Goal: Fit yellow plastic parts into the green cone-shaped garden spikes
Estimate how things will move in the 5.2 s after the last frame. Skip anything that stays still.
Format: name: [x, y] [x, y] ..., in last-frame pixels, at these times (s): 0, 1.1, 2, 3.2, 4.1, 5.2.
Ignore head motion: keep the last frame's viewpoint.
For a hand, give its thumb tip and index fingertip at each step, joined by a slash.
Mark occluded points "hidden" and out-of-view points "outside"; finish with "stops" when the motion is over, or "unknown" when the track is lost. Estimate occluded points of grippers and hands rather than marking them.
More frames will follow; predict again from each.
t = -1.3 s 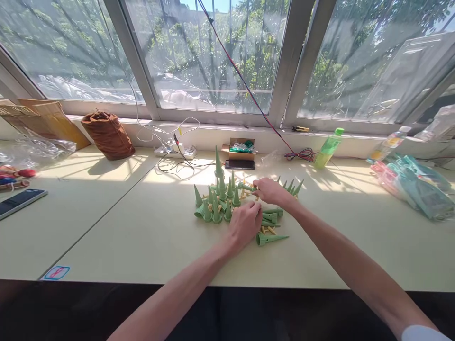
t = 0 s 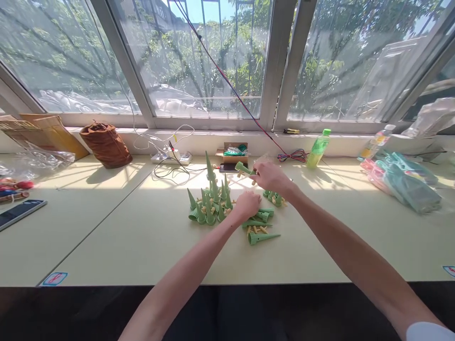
green cone-shaped spike: [261, 238] [261, 238] [261, 238] [249, 194] [237, 192] [247, 204]
green cone-shaped spike: [245, 170] [237, 192] [252, 191] stops
left hand: [259, 198]/[257, 204] [267, 215]/[261, 217] [254, 202]/[252, 212] [247, 197]/[250, 190] [244, 194]/[242, 187] [245, 192]/[249, 193]
right hand: [252, 177]/[254, 176] [245, 197]/[242, 192] [264, 214]/[264, 216] [253, 199]/[254, 201] [257, 204]/[255, 206] [260, 209]/[259, 212]

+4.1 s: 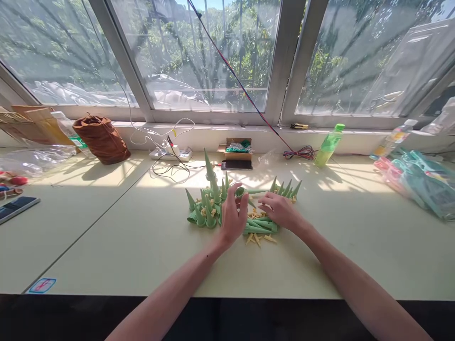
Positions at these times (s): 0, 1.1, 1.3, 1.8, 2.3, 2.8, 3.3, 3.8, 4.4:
green cone-shaped spike: [240, 193] [251, 207] [251, 209] [251, 209] [250, 208] [251, 208] [249, 200] stops
small yellow plastic part: hidden hidden hidden hidden [261, 209] [257, 197] stops
left hand: [247, 195]/[245, 187] [249, 193]/[252, 193] [249, 192]/[252, 194] [249, 191]/[251, 194] [247, 190]/[250, 194] [252, 191]/[249, 194] [257, 198]/[254, 191] [256, 199]/[254, 189] [256, 205]/[254, 187]
right hand: [260, 205]/[259, 207] [264, 210]/[263, 213] [265, 209]/[262, 212] [264, 210]/[262, 213] [266, 209]/[266, 214] [263, 201]/[260, 201] [262, 202]/[259, 205] [263, 200]/[258, 200] [264, 200]/[256, 200]

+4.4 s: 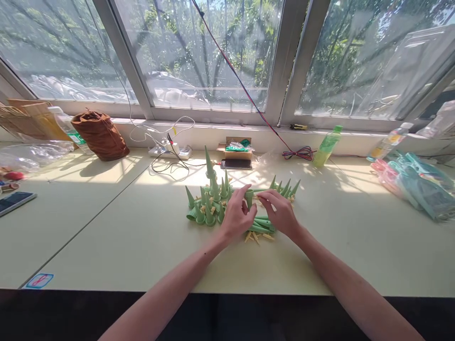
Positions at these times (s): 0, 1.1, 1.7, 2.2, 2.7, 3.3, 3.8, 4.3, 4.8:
green cone-shaped spike: [250, 199] [249, 198] [252, 199] [253, 195] [255, 198] [258, 191] [259, 190] [257, 197] [258, 201]
small yellow plastic part: [256, 198] [254, 198] [259, 199] [261, 195] [261, 196] [264, 195] [265, 192] [260, 195] [262, 196]
left hand: [255, 204]/[253, 186] [255, 202]/[253, 188] [261, 207]/[260, 188] [244, 189]/[253, 206] [251, 191]/[251, 206] [259, 202]/[261, 191] [252, 193]/[253, 204] [254, 194]/[254, 211] [261, 203]/[255, 203]
right hand: [263, 199]/[256, 198] [261, 199]/[254, 197] [262, 198]/[258, 198] [267, 197]/[260, 197] stops

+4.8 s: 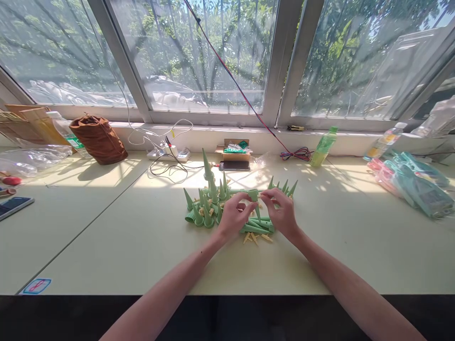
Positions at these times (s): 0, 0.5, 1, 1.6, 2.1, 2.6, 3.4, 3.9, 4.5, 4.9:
left hand: [259, 204]/[253, 204] [253, 199]/[254, 201] [247, 190]/[252, 212] [257, 199]/[256, 205] [259, 205]/[256, 199] [258, 205]/[256, 196] [256, 205]/[255, 199] [255, 202]/[254, 194] [255, 197]/[254, 211] [260, 205]/[258, 199]

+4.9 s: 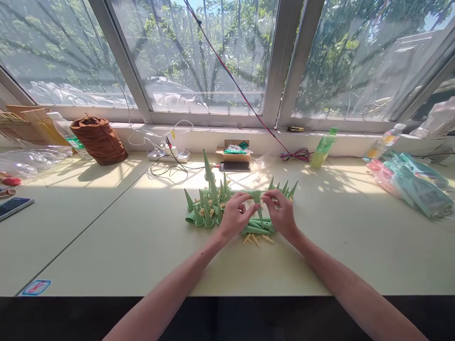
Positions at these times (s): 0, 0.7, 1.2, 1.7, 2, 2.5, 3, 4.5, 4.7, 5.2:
green cone-shaped spike: [258, 204] [254, 195] [256, 192] [252, 200] [252, 201] [256, 203] [255, 193] [255, 198] [255, 197] [255, 202]
left hand: [261, 205]/[258, 200] [257, 202]/[258, 200] [259, 203]/[255, 194] [245, 191]/[254, 209] [249, 192]/[249, 216] [251, 195]/[253, 218] [258, 203]/[263, 200] [253, 203]/[259, 194] [253, 202]/[256, 194] [255, 198]/[246, 216]

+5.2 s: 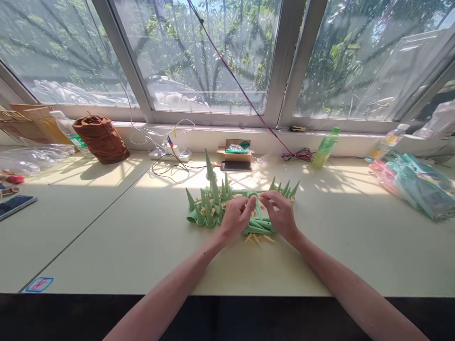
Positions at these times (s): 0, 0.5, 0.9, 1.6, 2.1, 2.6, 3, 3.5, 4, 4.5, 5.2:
left hand: [256, 198]/[248, 216] [261, 203]/[251, 213] [260, 204]/[262, 203] [259, 203]/[262, 200] [256, 201]/[258, 197] [249, 191]/[246, 215] [255, 195]/[251, 210] [257, 199]/[254, 205] [260, 202]/[256, 199] [255, 203]/[259, 198] [256, 197]/[254, 212]

